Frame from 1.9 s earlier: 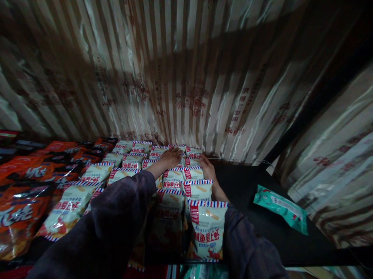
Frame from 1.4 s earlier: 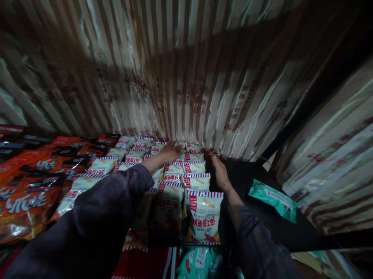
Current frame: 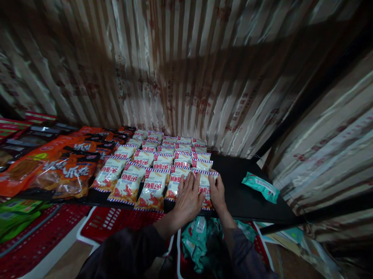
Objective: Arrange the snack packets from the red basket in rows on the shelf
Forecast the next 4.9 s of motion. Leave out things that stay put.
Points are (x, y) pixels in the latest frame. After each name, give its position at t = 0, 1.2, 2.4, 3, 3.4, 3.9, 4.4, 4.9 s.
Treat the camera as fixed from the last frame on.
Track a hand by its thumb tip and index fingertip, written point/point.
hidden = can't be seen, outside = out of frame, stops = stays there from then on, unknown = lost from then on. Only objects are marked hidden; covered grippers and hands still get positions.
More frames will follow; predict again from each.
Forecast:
left hand: (203, 192)/(201, 173) (171, 171)/(172, 162) (169, 169)/(169, 160) (169, 170)/(169, 161) (169, 169)/(168, 161) (164, 169)/(164, 160) stops
right hand: (211, 175)/(210, 169) (175, 175)/(177, 162) (177, 164)/(178, 157) (176, 165)/(179, 157) (176, 164)/(178, 157) (168, 160)/(169, 155) (166, 155)/(168, 150) (165, 154)/(166, 151)

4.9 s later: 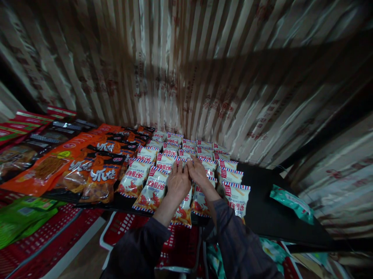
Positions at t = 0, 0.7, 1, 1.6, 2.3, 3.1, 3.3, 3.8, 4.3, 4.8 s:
white shrimp snack packet with striped edges: (181, 203) (181, 203) (181, 203) (181, 203) (180, 201) (182, 194) stops
left hand: (186, 176)/(186, 163) (184, 175)/(186, 164) (175, 170)/(178, 160) (163, 177)/(164, 172) (172, 180)/(175, 172) (180, 183)/(184, 174) (180, 182)/(183, 175) (183, 182)/(185, 175) (185, 181)/(187, 174) (185, 180)/(187, 173)
right hand: (189, 158)/(188, 155) (189, 160)/(190, 156) (187, 168)/(185, 159) (169, 175)/(166, 168) (187, 197)/(186, 182) (187, 205)/(186, 186) (186, 201)/(185, 183) (191, 198)/(187, 181) (194, 206)/(201, 190) (200, 204)/(200, 190)

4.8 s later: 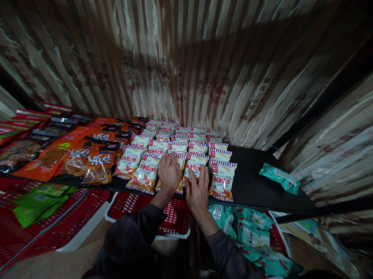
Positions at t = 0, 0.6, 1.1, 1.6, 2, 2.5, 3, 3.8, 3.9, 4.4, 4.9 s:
left hand: (175, 162)/(178, 156) (172, 162)/(177, 155) (171, 160)/(176, 155) (158, 165)/(158, 157) (156, 168)/(155, 158) (159, 161)/(155, 152) (163, 160)/(158, 149) (166, 159)/(163, 151) (169, 158)/(168, 150) (225, 190)/(229, 180) (228, 192)/(232, 178)
right hand: (190, 182)/(189, 170) (180, 188)/(181, 172) (177, 182)/(176, 169) (175, 183)/(176, 169) (175, 183)/(176, 168) (175, 184)/(176, 169) (175, 183)/(175, 168) (179, 194)/(181, 178) (184, 199)/(188, 182) (236, 224)/(243, 207) (238, 197)/(238, 180)

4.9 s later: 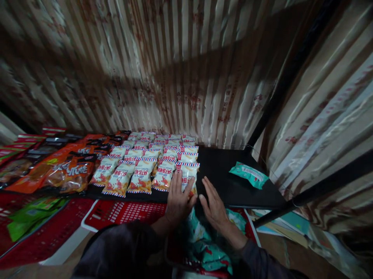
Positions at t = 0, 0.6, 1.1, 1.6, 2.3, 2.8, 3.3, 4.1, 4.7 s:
teal snack packet: hidden hidden hidden hidden hidden hidden hidden (217, 251) (213, 241)
left hand: (194, 192)/(193, 178) (196, 186)/(187, 171) (193, 185)/(183, 168) (194, 184)/(183, 168) (195, 184)/(179, 167) (193, 181)/(180, 165) (193, 182)/(181, 165) (210, 276)/(216, 244) (210, 239)/(212, 233)
right hand: (201, 196)/(202, 180) (200, 173)/(199, 166) (201, 167)/(198, 162) (201, 166)/(195, 164) (203, 165)/(197, 162) (203, 156)/(198, 154) (212, 159)/(206, 156) (219, 261)/(209, 234) (219, 243)/(209, 225)

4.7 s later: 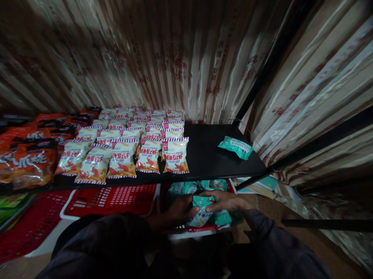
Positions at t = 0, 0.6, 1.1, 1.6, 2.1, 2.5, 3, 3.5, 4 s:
teal snack packet: (202, 211) (205, 194) (204, 180) (203, 171) (197, 156) (196, 159) (197, 160) (205, 160) (207, 172)
left hand: (199, 210)/(201, 204) (204, 193)/(203, 182) (200, 184)/(197, 171) (199, 177)/(197, 168) (199, 167)/(192, 159) (192, 154)/(188, 153) (189, 152)/(185, 157) (187, 150)/(187, 151) (196, 161)/(193, 154)
right hand: (207, 212)/(197, 198) (208, 184)/(205, 184) (209, 168)/(204, 167) (219, 159)/(209, 155) (205, 174)/(200, 168) (209, 172)/(206, 171) (212, 173)/(213, 170) (221, 170)/(223, 167) (227, 176)/(230, 173)

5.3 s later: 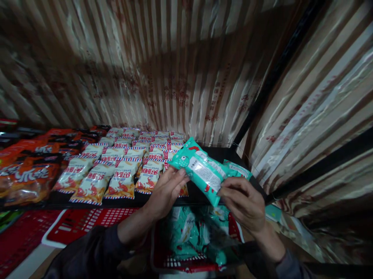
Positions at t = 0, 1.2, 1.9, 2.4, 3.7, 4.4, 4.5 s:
teal snack packet: (200, 170) (203, 197) (206, 191) (203, 188) (188, 171) (194, 169) (200, 170)
left hand: (183, 168)/(186, 167) (200, 186)/(203, 181) (203, 190)/(202, 180) (202, 186)/(202, 177) (189, 172)/(183, 162) (188, 177)/(186, 159) (190, 181)/(190, 161)
right hand: (223, 194)/(214, 195) (215, 172)/(214, 177) (219, 169)/(223, 180) (220, 166)/(219, 176) (200, 187)/(197, 173) (208, 184)/(204, 168) (204, 186)/(207, 164)

